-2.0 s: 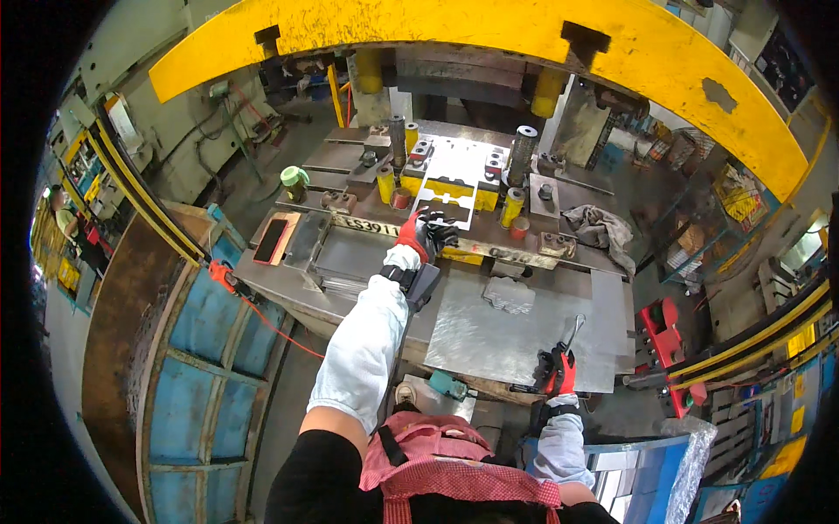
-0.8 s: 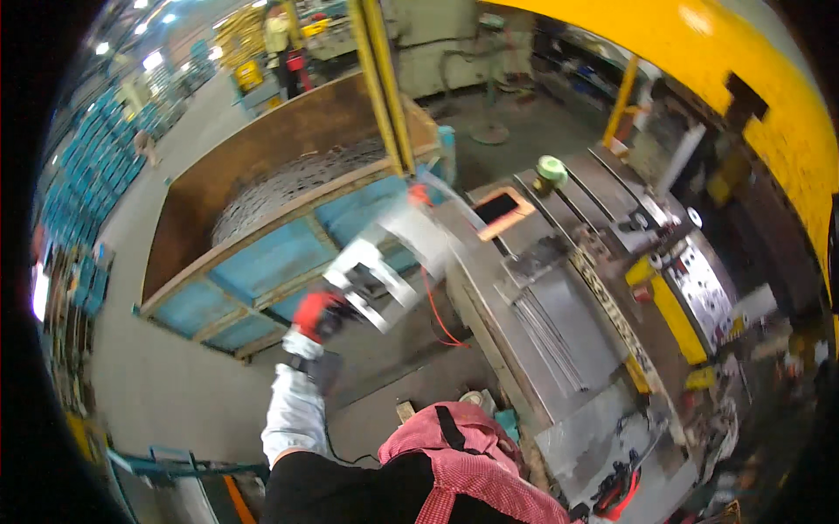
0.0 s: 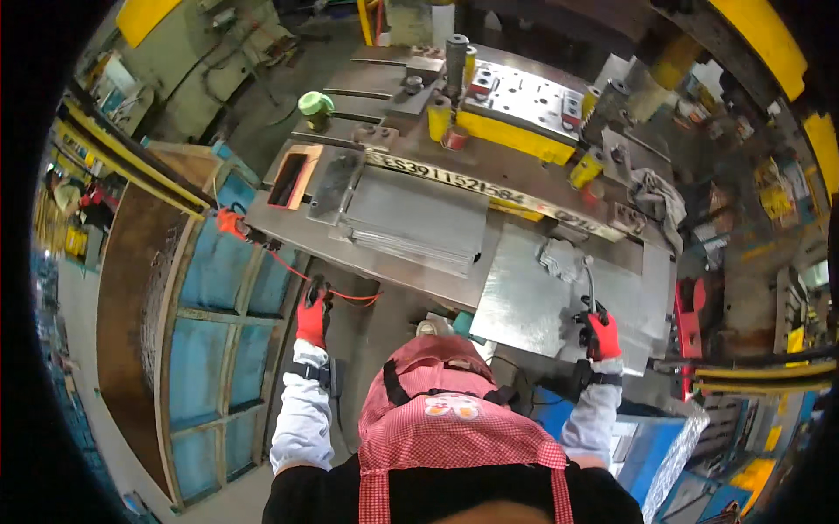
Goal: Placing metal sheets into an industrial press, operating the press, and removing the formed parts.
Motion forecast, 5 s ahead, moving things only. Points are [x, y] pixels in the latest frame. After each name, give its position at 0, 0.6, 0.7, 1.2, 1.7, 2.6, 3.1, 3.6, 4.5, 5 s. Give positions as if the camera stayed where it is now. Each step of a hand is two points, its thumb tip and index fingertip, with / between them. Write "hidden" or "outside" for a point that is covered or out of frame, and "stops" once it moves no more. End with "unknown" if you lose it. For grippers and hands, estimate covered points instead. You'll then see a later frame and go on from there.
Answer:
metal wrench-like pickup tool: [591, 286] [496, 204] [495, 195] [502, 244] [546, 291] [560, 202] [601, 308] [591, 297] [601, 303] [601, 305]
rectangular metal sheet: [419, 214] [419, 214] [419, 214] [417, 222] [504, 187] [519, 129] [517, 128] [494, 123] [512, 128] [513, 128]
left hand: [320, 292]/[321, 284] [340, 305]/[343, 296] [351, 296]/[358, 287] [431, 262]/[436, 240] [474, 245]/[489, 215] [488, 158]/[508, 170] [484, 154]/[500, 159] [486, 152]/[498, 154] [480, 151]/[496, 154] [501, 169]/[506, 159]
right hand: [588, 315]/[586, 301] [515, 234]/[517, 231] [517, 228]/[516, 225] [517, 285]/[517, 266] [550, 345]/[546, 309] [566, 250]/[561, 246] [586, 329]/[594, 318] [583, 327]/[585, 317] [587, 326]/[585, 328] [583, 328]/[588, 313]

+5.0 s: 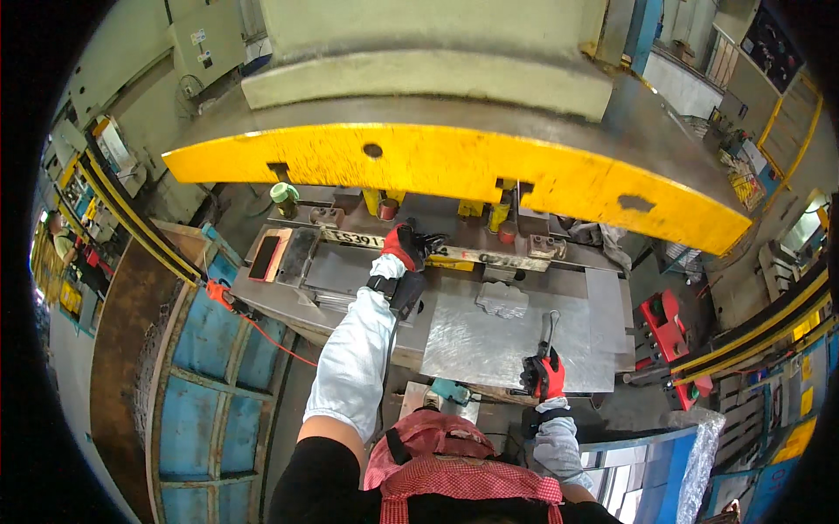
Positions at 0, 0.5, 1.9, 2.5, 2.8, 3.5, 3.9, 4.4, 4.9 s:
metal wrench-like pickup tool: [551, 335] [552, 336] [520, 289] [538, 320] [547, 332] [560, 338] stops
rectangular metal sheet: [433, 193] [436, 193] [424, 206] [445, 181] [436, 177] stops
left hand: [424, 227]/[429, 220] [411, 219]/[423, 216] [410, 231]/[430, 235] [428, 200]/[448, 207] [417, 196]/[434, 196] [366, 340]/[361, 317] [367, 340]/[362, 317] [362, 338]/[359, 319] [373, 343]/[368, 322]
right hand: [537, 360]/[541, 346] [537, 358]/[539, 352] [518, 316]/[517, 301] [529, 348]/[531, 335] [532, 358]/[538, 345] [552, 353]/[549, 357] [552, 351]/[546, 352] stops

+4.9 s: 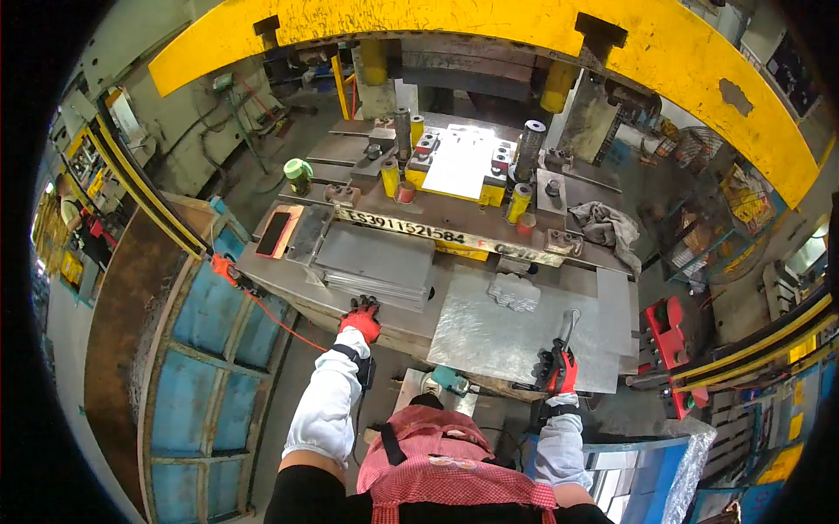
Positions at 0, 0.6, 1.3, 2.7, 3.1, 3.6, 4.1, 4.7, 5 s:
metal wrench-like pickup tool: [569, 334] [570, 334] [568, 333] [565, 338] [499, 215] [500, 160] [534, 315] [470, 303] [483, 282]
rectangular metal sheet: [459, 162] [459, 162] [459, 162] [459, 162] [459, 162] [459, 162] [452, 162] [435, 283] [440, 273]
small stamped metal part: hidden hidden hidden hidden hidden [474, 130] [514, 290] stops
left hand: [379, 327]/[375, 306] [379, 326]/[375, 305] [377, 326]/[373, 306] [377, 325]/[375, 305] [377, 331]/[373, 310] [431, 234]/[438, 229] [436, 199]/[436, 194] [417, 238]/[427, 232] [395, 192]/[424, 210]
right hand: [557, 350]/[557, 345] [558, 349]/[557, 349] [556, 351]/[556, 344] [553, 363]/[552, 351] [507, 251]/[504, 240] [501, 199]/[497, 191] [534, 340]/[532, 329] [483, 347]/[486, 303] [491, 332]/[486, 298]

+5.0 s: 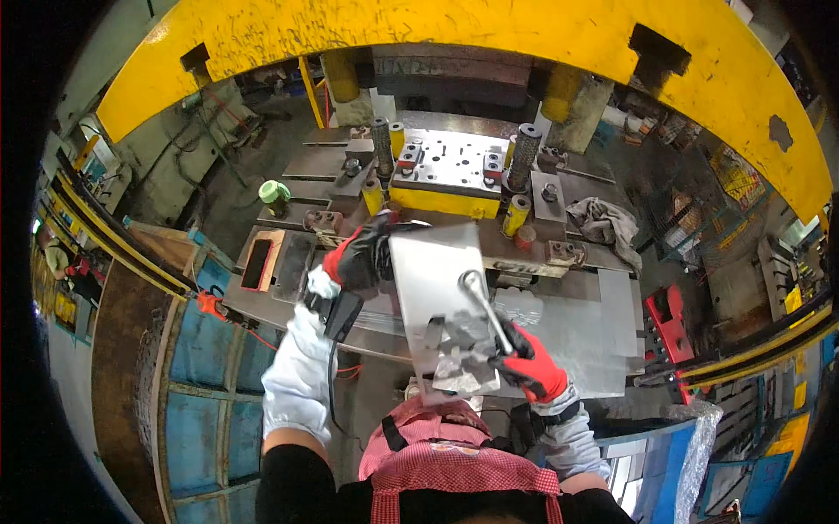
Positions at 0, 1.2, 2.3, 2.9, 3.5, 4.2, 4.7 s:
metal wrench-like pickup tool: [489, 312] [563, 323] [581, 343] [580, 343] [571, 338] [580, 342] [516, 253]
rectangular metal sheet: [443, 309] [447, 193] stops
left hand: [385, 221]/[418, 236] [422, 230]/[444, 229] [428, 227]/[441, 228] [417, 225]/[438, 224] [419, 227]/[430, 223] [413, 216]/[430, 216] [422, 226]/[441, 226]
right hand: [502, 365]/[493, 327] [546, 350]/[555, 332] [569, 358]/[566, 355] [570, 358]/[568, 354] [564, 358]/[566, 348] [570, 356]/[567, 350] [512, 297]/[512, 284]

